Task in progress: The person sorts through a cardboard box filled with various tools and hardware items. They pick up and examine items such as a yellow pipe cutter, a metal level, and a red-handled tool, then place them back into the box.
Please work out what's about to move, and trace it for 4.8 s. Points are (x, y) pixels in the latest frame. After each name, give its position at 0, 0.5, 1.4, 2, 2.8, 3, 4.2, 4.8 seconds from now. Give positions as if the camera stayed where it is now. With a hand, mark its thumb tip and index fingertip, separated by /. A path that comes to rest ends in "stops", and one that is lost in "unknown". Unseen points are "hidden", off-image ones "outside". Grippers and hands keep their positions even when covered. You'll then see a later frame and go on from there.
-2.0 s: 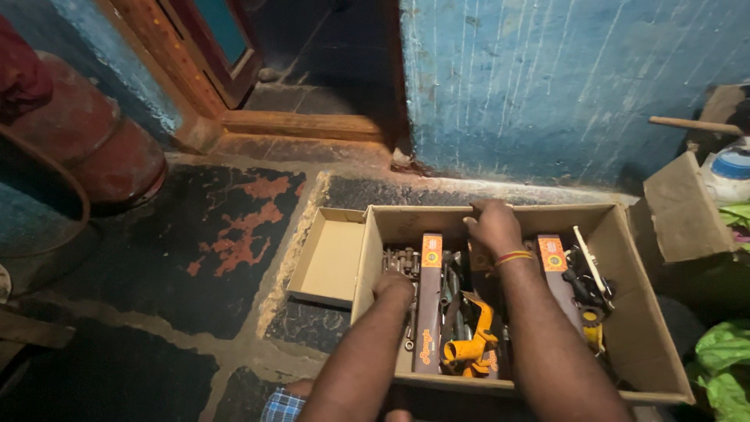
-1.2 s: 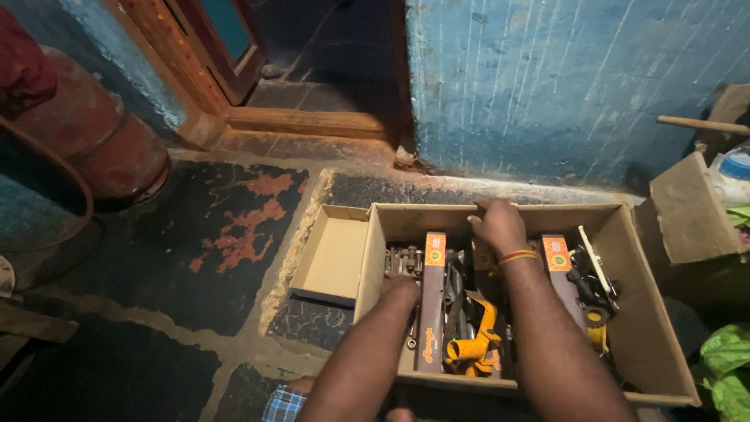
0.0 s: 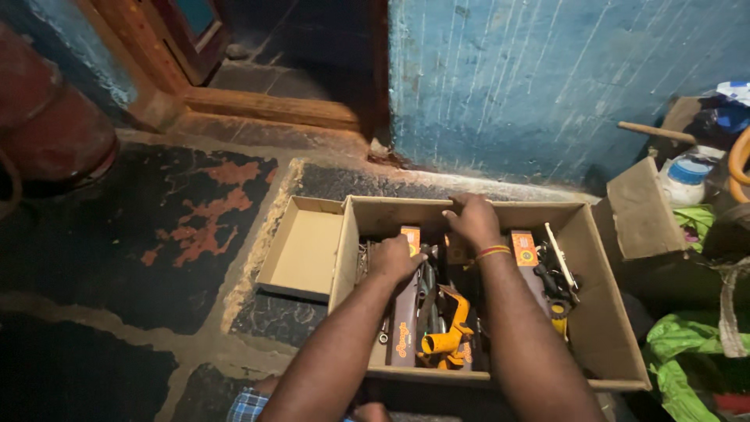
small dark metal spanner: hidden hidden hidden hidden (426, 277) (390, 309) hidden hidden
left hand: (431, 255)/(404, 247) (428, 266)/(402, 263) (441, 253)/(420, 248) (409, 216)/(398, 195) (385, 199)/(386, 183) (355, 190)/(350, 169) (365, 196)/(350, 187) (365, 197)/(354, 190)
right hand: (446, 215)/(453, 198) (445, 213)/(454, 197) (445, 213)/(453, 191) (472, 170)/(491, 146) (432, 249)/(430, 249) (401, 306)/(392, 300) (351, 355)/(348, 349) (344, 356)/(342, 349)

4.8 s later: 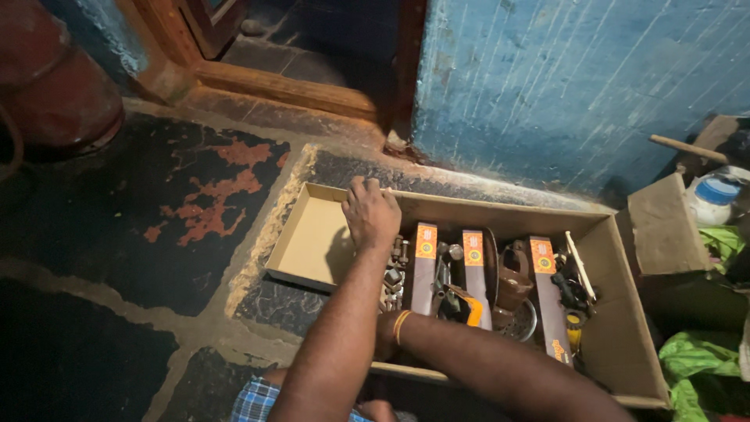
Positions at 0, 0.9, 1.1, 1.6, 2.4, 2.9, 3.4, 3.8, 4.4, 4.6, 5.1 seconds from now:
long brown and orange carton: (423, 287) (423, 287) (423, 287) (423, 287) (423, 287) (423, 287) (423, 287) (419, 298) (413, 298) stops
left hand: (386, 192)/(374, 184) (390, 193)/(376, 185) (391, 193)/(376, 185) (387, 190)/(376, 189) (447, 250)/(434, 179) (443, 258)/(430, 179) (426, 247)/(414, 194) (436, 250)/(409, 244) (430, 247)/(413, 250) stops
right hand: (349, 351)/(347, 345) (379, 275)/(377, 271) (424, 224)/(415, 212) (507, 171)/(503, 160) (487, 241)/(497, 228) (479, 252)/(484, 236) stops

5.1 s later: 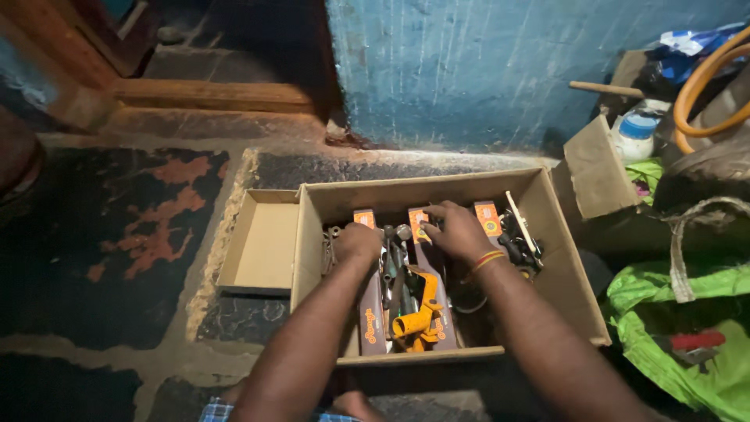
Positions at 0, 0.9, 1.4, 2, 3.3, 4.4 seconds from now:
metal T-handle socket wrench: hidden hidden (405, 243) (406, 242) (396, 227) (407, 223)
left hand: (376, 231)/(363, 238) (379, 231)/(360, 235) (403, 250)/(398, 235) (393, 246)/(392, 235) (390, 194)/(384, 190) (385, 202)/(374, 193)
right hand: (423, 228)/(426, 210) (419, 228)/(425, 206) (414, 219)/(415, 208) (412, 227)/(409, 213) (411, 237)/(408, 237) (422, 209)/(417, 211)

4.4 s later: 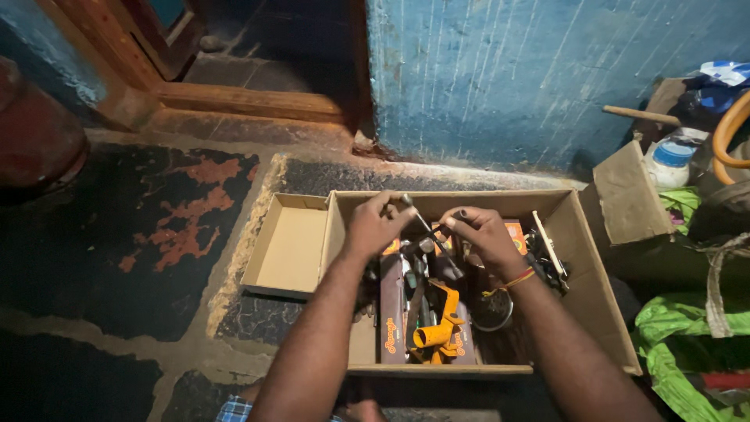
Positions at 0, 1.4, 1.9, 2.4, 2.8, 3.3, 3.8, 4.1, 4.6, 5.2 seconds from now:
yellow strap-clamp tool: (443, 325) (443, 325) (443, 325) (443, 325) (443, 325) (438, 323) (441, 323) (440, 319) (436, 312) (424, 286)
metal T-handle socket wrench: (432, 234) (494, 217) (491, 217) (488, 219) (492, 216) (499, 210) (501, 210) (506, 208) (495, 214) (492, 221)
left hand: (412, 212)/(401, 203) (404, 284)/(407, 278) (412, 254)/(418, 255) (415, 257)/(416, 256) (436, 298)/(439, 275) (430, 292)/(442, 281) (433, 300)/(442, 282) (431, 298)/(433, 281) (426, 293)/(433, 280) (411, 259)/(422, 242)
right hand: (449, 222)/(443, 224) (518, 184)/(507, 200) (509, 188)/(500, 202) (503, 188)/(497, 207) (513, 187)/(503, 200) (529, 184)/(516, 197) (532, 181)/(518, 197) (548, 177)/(529, 190) (534, 179)/(515, 196) (530, 180)/(506, 195)

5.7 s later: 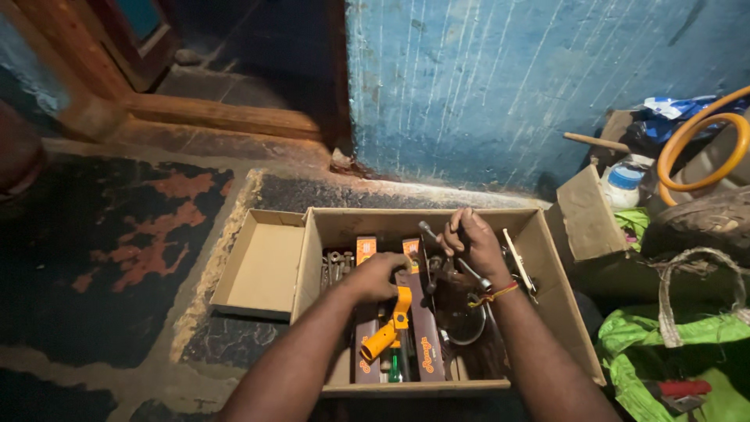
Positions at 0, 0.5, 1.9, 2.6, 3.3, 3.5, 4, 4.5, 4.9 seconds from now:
yellow strap-clamp tool: (394, 319) (393, 299) (440, 226) (502, 189) (470, 201) (460, 204) (436, 222) (406, 240) (414, 241)
metal T-handle socket wrench: (454, 254) (463, 260) (480, 247) (495, 243) (499, 253) (492, 253) (477, 251) (448, 264) (460, 263)
left hand: (396, 291)/(408, 271) (406, 276)/(413, 252) (402, 284)/(400, 279) (432, 299)/(422, 287) (430, 299)/(420, 290) (428, 299)/(412, 295) (432, 304)/(416, 300) (435, 301)/(413, 285) (433, 302)/(415, 302)
right hand: (469, 210)/(455, 229) (470, 207)/(460, 231) (479, 210)/(475, 218) (521, 196)/(507, 191) (506, 197)/(493, 203) (498, 201)/(487, 206) (482, 205)/(478, 212) (442, 221)/(445, 234) (451, 219)/(447, 219)

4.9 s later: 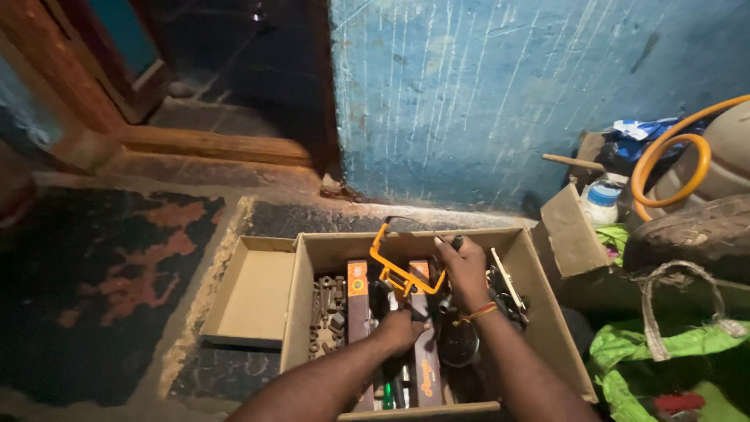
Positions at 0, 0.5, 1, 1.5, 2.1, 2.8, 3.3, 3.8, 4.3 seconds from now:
yellow strap-clamp tool: (404, 265) (415, 289) (417, 294) (414, 296) (400, 293) (387, 301) (397, 311) stops
metal T-handle socket wrench: (450, 285) (452, 286) (449, 267) (440, 269) (434, 273) (450, 265) (449, 278) (443, 275) (426, 300)
left hand: (426, 326)/(409, 326) (421, 339)/(410, 337) (425, 341)/(412, 340) (424, 341)/(418, 346) (418, 350)/(417, 345) (425, 342)/(411, 345) (400, 280)/(391, 281) (406, 271)/(399, 234) (384, 278)/(383, 263)
right hand: (440, 242)/(435, 242) (440, 252)/(445, 259) (435, 249)/(453, 257) (434, 248)/(437, 250) (404, 246)/(425, 244) (404, 299)/(413, 284) (407, 259)/(412, 252) (434, 247)/(425, 239) (417, 249)/(398, 261)

